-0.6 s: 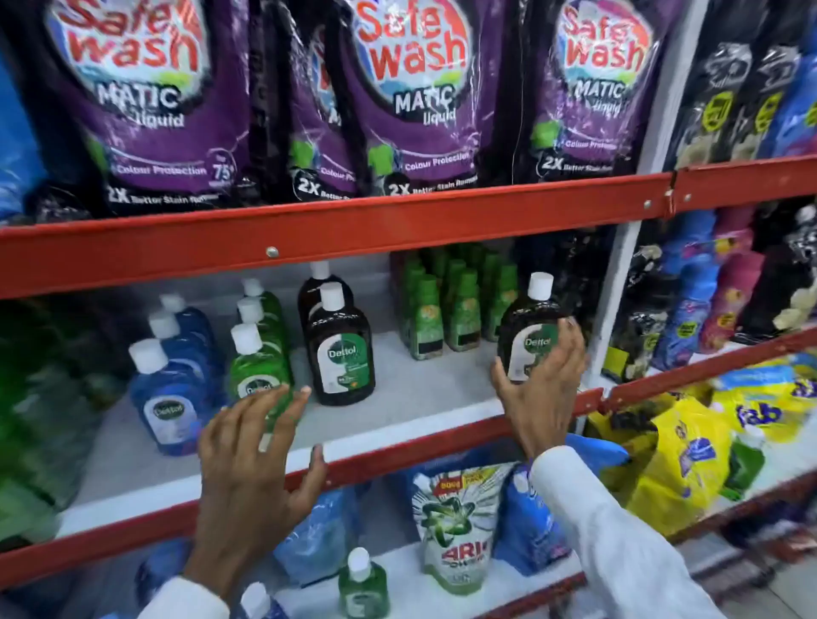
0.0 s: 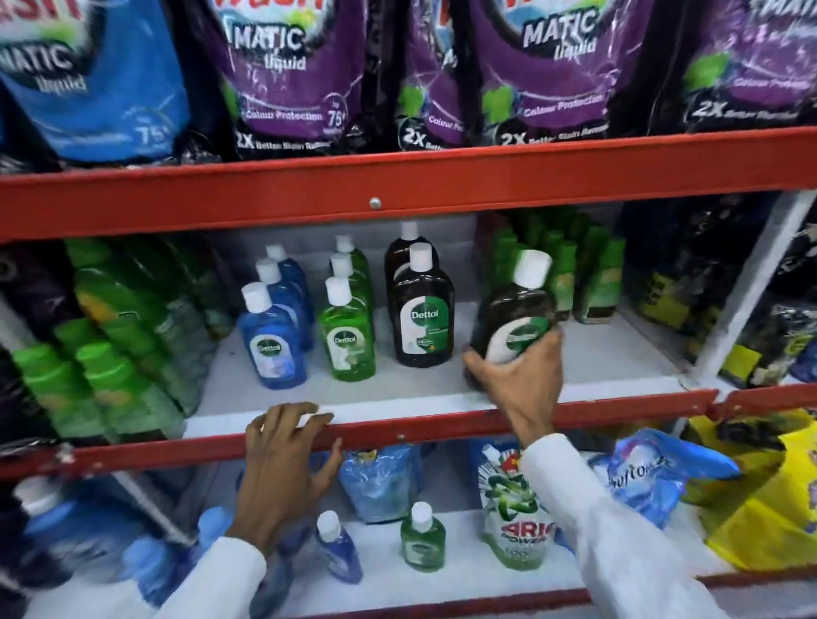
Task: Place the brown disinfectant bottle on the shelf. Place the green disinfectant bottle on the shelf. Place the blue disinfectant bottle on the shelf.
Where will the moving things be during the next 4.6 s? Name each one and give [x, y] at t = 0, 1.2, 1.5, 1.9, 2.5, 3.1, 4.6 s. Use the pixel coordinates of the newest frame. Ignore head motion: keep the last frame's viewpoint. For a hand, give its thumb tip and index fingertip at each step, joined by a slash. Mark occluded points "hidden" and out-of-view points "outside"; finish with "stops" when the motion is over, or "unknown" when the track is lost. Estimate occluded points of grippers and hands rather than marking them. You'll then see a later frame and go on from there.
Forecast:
brown Dettol disinfectant bottle: [516, 325] [428, 338] stops
green Dettol disinfectant bottle: [423, 540] [418, 539] [401, 522] [337, 381] [333, 365] [314, 361] [314, 361]
blue Dettol disinfectant bottle: [338, 551] [338, 551] [338, 551] [338, 551] [338, 551] [338, 551] [254, 377]
left hand: [338, 446]/[330, 421] [315, 469]/[314, 418] [310, 470]/[312, 416] [290, 480]/[296, 420] [269, 483]/[275, 423] [264, 488]/[271, 425] [204, 493]/[215, 427]
right hand: [465, 349]/[532, 331] [415, 558]/[429, 520] [399, 536]/[413, 502] [334, 381]/[358, 348] [330, 365]/[351, 330] [342, 391]/[363, 360] [244, 377]/[264, 347]

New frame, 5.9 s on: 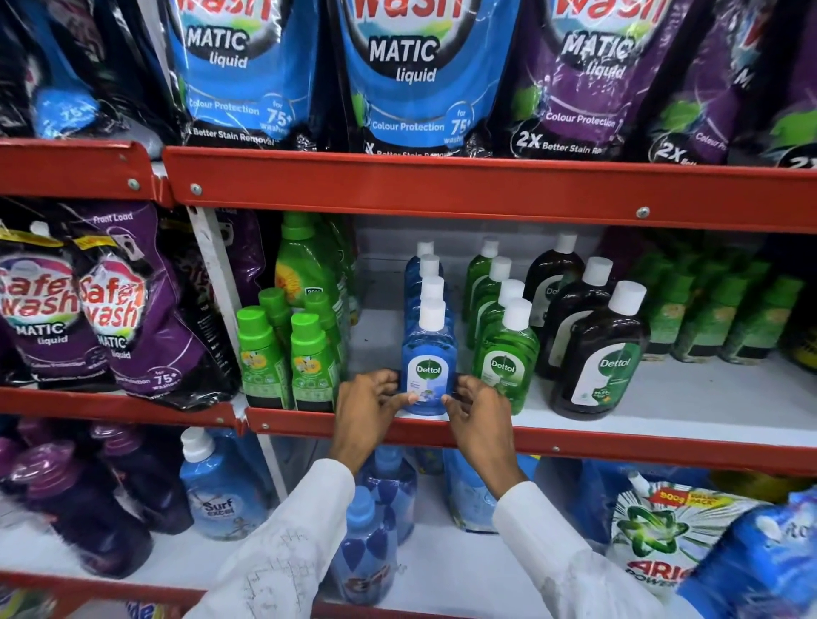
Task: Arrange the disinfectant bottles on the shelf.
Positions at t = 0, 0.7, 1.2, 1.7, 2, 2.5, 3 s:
left hand: [417, 398]/[396, 379] [482, 393]/[489, 385] [497, 394]/[485, 376] [492, 394]/[487, 385] [492, 396]/[484, 382] [582, 402]/[559, 375] [577, 393]/[559, 374]
right hand: [449, 395]/[450, 379] [534, 397]/[544, 372] [540, 390]/[533, 375] [538, 391]/[534, 376] [543, 400]/[542, 381] [629, 404]/[626, 375] [625, 405]/[622, 385]

